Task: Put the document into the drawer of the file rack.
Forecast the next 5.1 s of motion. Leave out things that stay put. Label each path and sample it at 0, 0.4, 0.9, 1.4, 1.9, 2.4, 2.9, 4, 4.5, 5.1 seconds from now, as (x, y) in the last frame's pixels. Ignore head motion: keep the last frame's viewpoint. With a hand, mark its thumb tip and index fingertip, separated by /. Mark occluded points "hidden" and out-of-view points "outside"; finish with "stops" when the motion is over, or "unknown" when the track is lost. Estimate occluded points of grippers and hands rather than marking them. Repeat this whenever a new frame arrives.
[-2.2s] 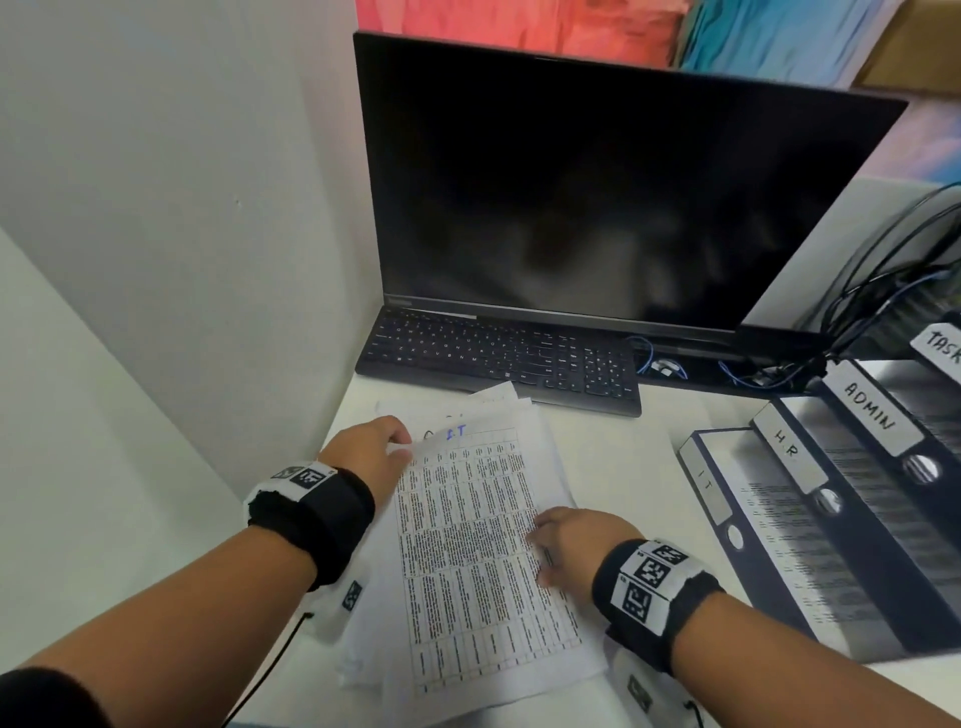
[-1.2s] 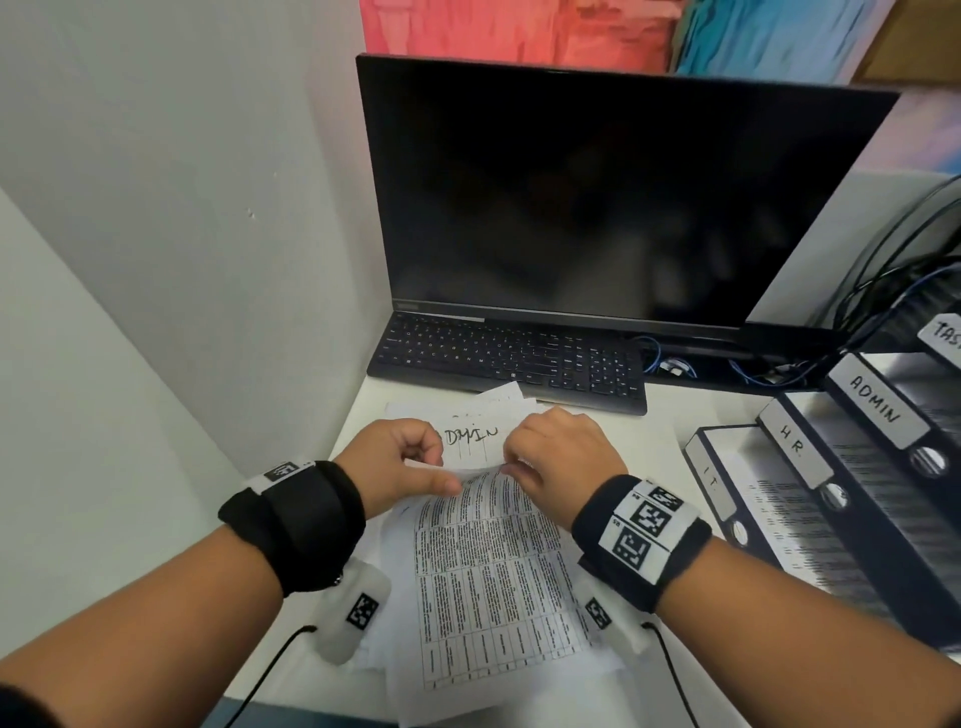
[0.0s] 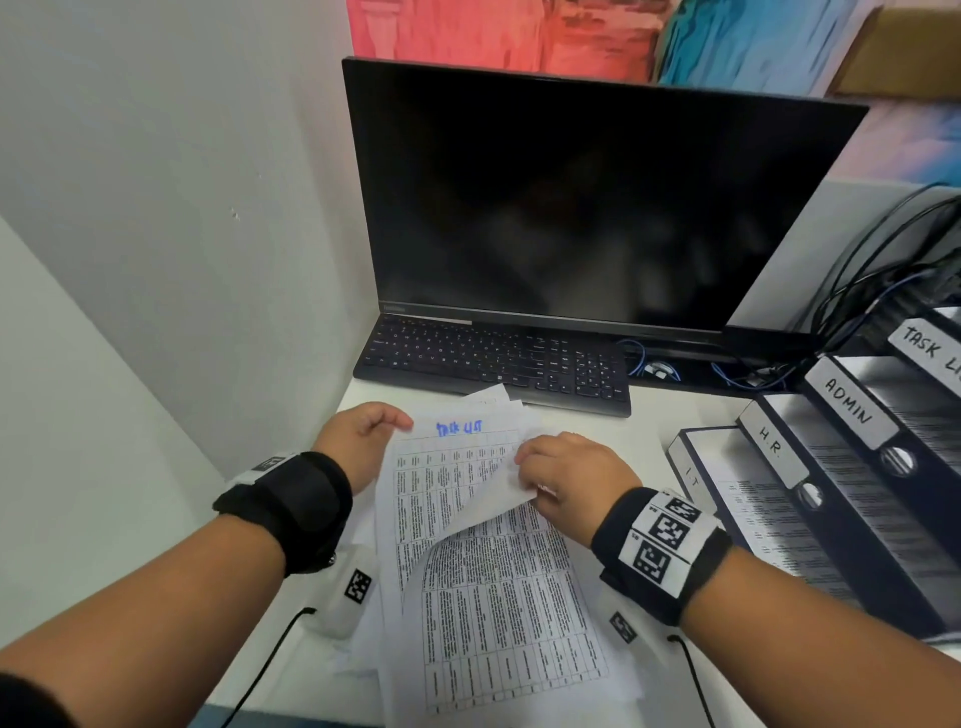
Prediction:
printed sheet headed IT in blue: (508, 608) (510, 605) (523, 520) (566, 543) (589, 588) (635, 471) (744, 540) (876, 580) (904, 588) (889, 595)
printed sheet headed TASK LIST in blue: (443, 480) (459, 618) stops
left hand: (384, 422)/(410, 430) (449, 443)/(438, 408) (433, 438)/(441, 436) (451, 467)/(456, 424) (475, 501)/(455, 469) (453, 454)/(472, 447) (554, 482)/(558, 468) (721, 551)/(711, 512) (772, 561)/(748, 528) (779, 574)/(766, 536)
right hand: (537, 512)/(530, 501) (515, 457)/(508, 450) (672, 472)/(639, 439) (812, 505)/(813, 457) (894, 602)/(880, 517) (898, 609)/(880, 517) (895, 612)/(879, 523) outside outside outside

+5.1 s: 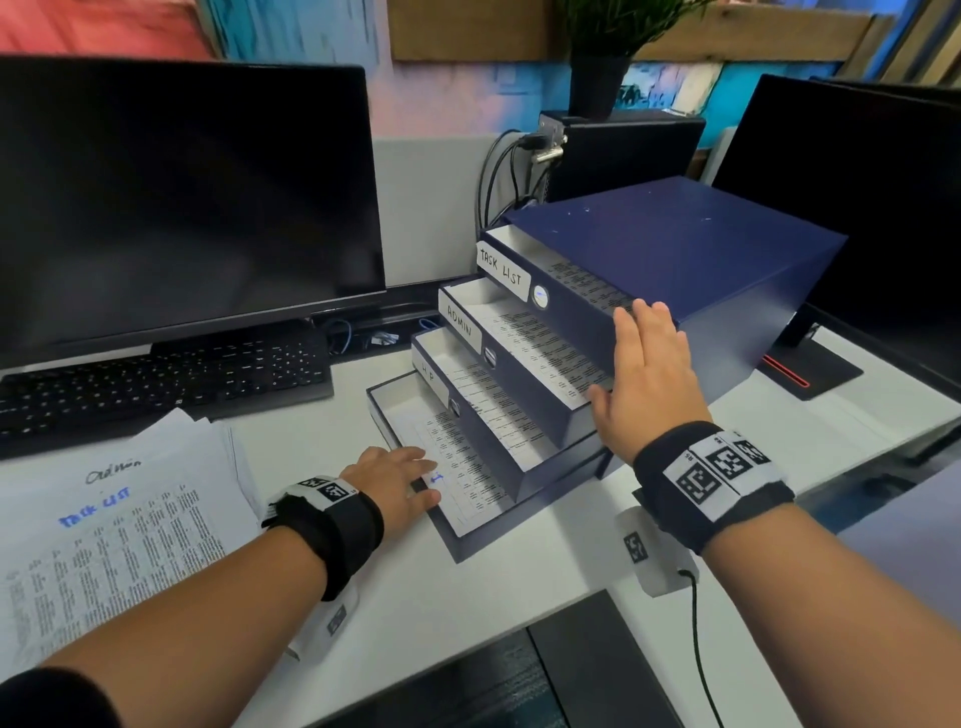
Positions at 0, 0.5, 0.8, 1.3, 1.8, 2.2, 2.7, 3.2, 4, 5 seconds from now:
printed sheet headed TASK LIST in blue: (113, 563) (113, 563) (113, 563) (113, 563) outside (47, 663) (106, 622) (230, 454) (425, 239) (419, 260)
left hand: (440, 484)/(439, 456) (255, 526)/(247, 478) (51, 590)/(75, 548) (17, 573)/outside (15, 497)/(19, 505) (71, 579)/(63, 583) (93, 501)/(98, 482) (174, 355)/(188, 370) (283, 250)/(306, 248) (272, 241)/(288, 243)
right hand: (596, 389)/(623, 314) (344, 447)/(340, 374) (257, 586)/(246, 565) (271, 600)/(243, 577) (253, 547)/(252, 471) (264, 487)/(252, 456) (242, 431)/(251, 432) (415, 357)/(422, 330) (663, 311)/(665, 282) (663, 309)/(666, 280)

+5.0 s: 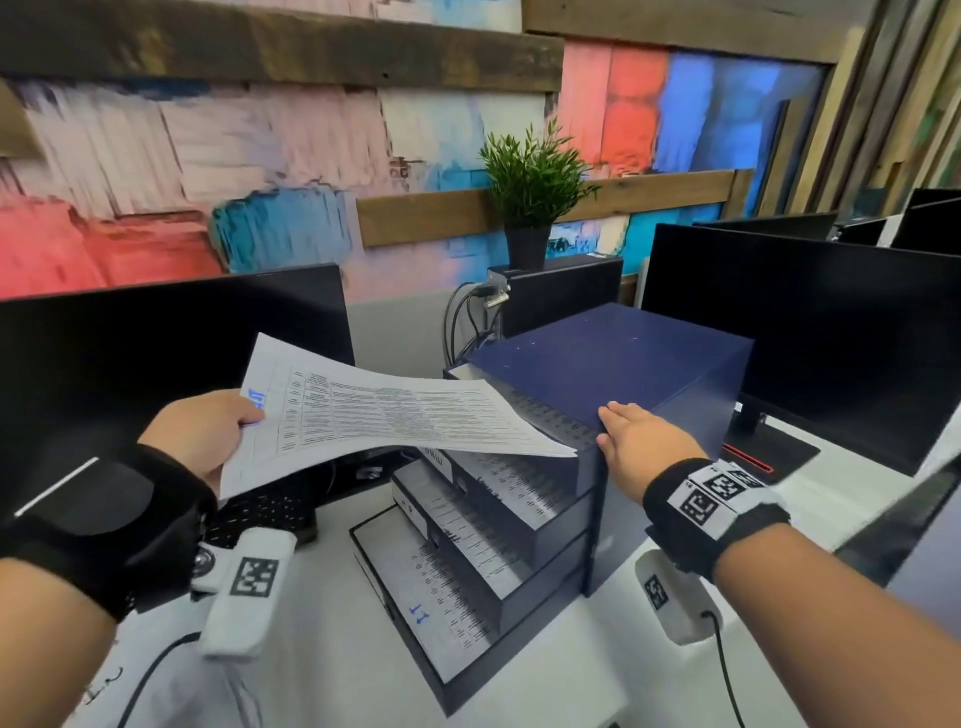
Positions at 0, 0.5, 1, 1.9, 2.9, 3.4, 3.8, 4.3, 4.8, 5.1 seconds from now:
printed sheet headed TASK LIST in blue: (383, 416) (437, 406) (484, 419) (515, 414) (532, 413) (532, 413) (532, 413) hidden hidden hidden
left hand: (260, 413)/(274, 413) (342, 406)/(357, 383) (418, 414)/(440, 403) (475, 453)/(498, 394) (470, 466)/(519, 399) (476, 458)/(511, 393) (287, 559)/(309, 504) outside outside outside
right hand: (600, 427)/(601, 400) (600, 427)/(601, 401) (602, 427)/(600, 400) (602, 427)/(597, 400) (600, 429)/(598, 402) (601, 431)/(598, 402) (408, 476)/(410, 460) outside outside outside

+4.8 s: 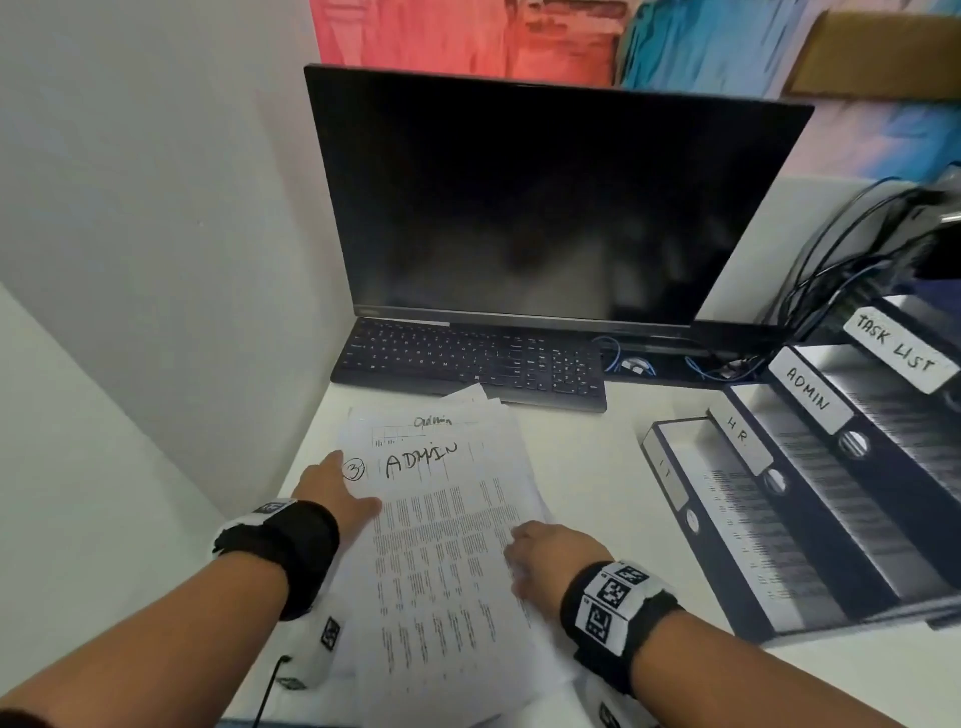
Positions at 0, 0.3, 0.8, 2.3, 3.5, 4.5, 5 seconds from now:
bunch of sheets headed ADMIN: (443, 570) (443, 570) (451, 559) (473, 553) (476, 582) (482, 572) (480, 561)
left hand: (377, 501)/(346, 465) (385, 494)/(363, 436) (372, 455)/(373, 463) (395, 405)/(401, 406) (366, 421)/(367, 416) (427, 437)/(435, 442) (445, 422)/(445, 419)
right hand: (519, 578)/(510, 553) (516, 577)/(508, 548) (520, 555)/(513, 507) (505, 453)/(508, 447) (550, 469)/(535, 472) (514, 449)/(508, 444) (526, 423)/(523, 430)

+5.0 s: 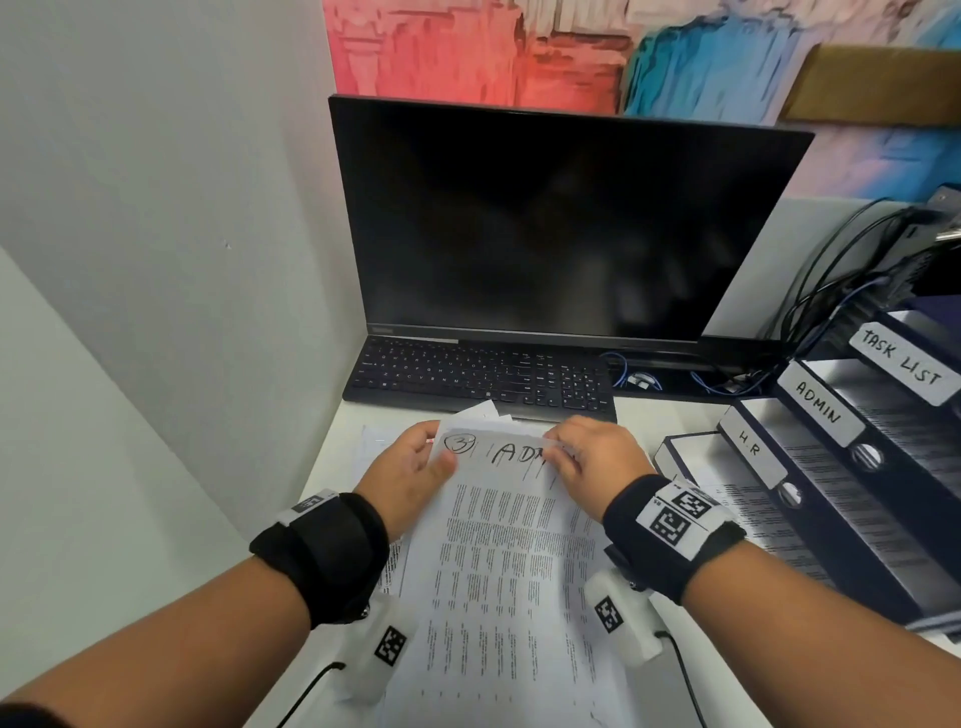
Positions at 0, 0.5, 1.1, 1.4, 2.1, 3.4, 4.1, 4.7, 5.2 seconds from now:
bunch of sheets headed ADMIN: (503, 578) (511, 443) (509, 435) (506, 437) (511, 437) (700, 354) (758, 421) (789, 421) (892, 440)
left hand: (468, 438)/(466, 436) (432, 388)/(441, 368) (417, 384)/(412, 348) (424, 389)/(411, 348) (426, 369)/(426, 341) (586, 309)/(595, 317) (646, 400)/(629, 404) (683, 392)/(656, 393) (803, 431)/(818, 419)
right hand: (545, 438)/(541, 445) (601, 406)/(634, 357) (612, 383)/(653, 322) (629, 365)/(620, 326) (631, 352)/(637, 306) outside outside outside outside

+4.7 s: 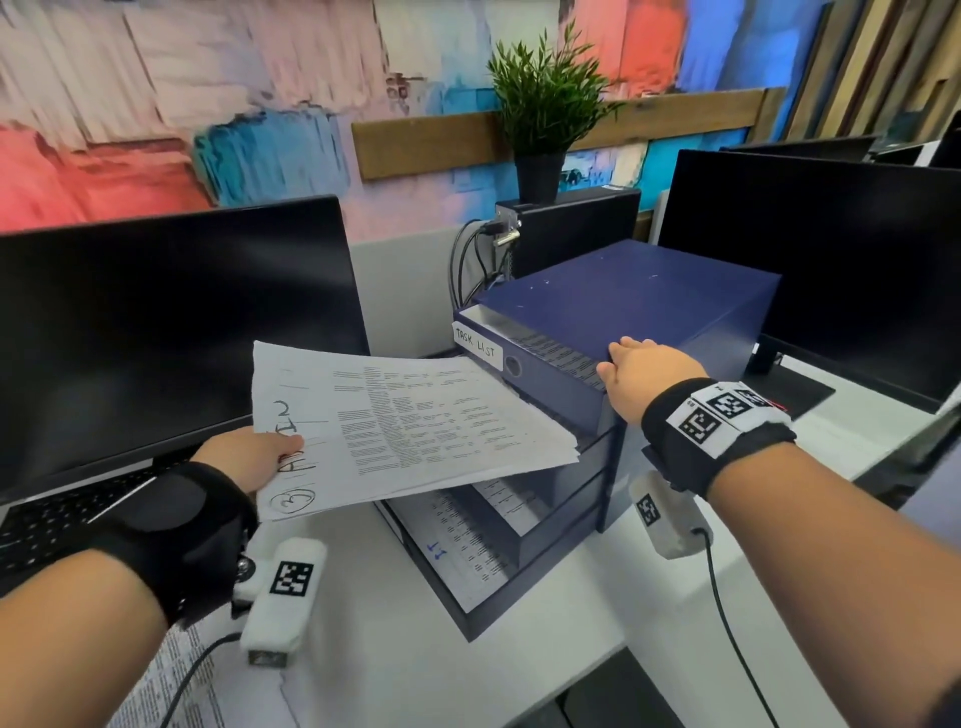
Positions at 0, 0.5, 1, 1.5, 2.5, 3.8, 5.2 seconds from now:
bunch of sheets headed ADMIN: (405, 428) (461, 412) (488, 403) (503, 398) (515, 406) (328, 448) (328, 448)
printed sheet headed TASK LIST in red: (180, 678) (180, 678) (180, 678) (180, 678) (180, 678) (180, 678) (118, 682)
left hand: (301, 442)/(293, 450) (407, 434)/(420, 417) (468, 411)/(472, 405) (482, 404)/(484, 396) (506, 420)/(505, 421) outside/(36, 703) (44, 600)/(46, 531)
right hand: (610, 369)/(612, 355) (611, 374)/(611, 364) (612, 372)/(612, 363) (603, 363)/(613, 349) (604, 364)/(611, 350) (215, 716)/(238, 680) (246, 508)/(241, 510)

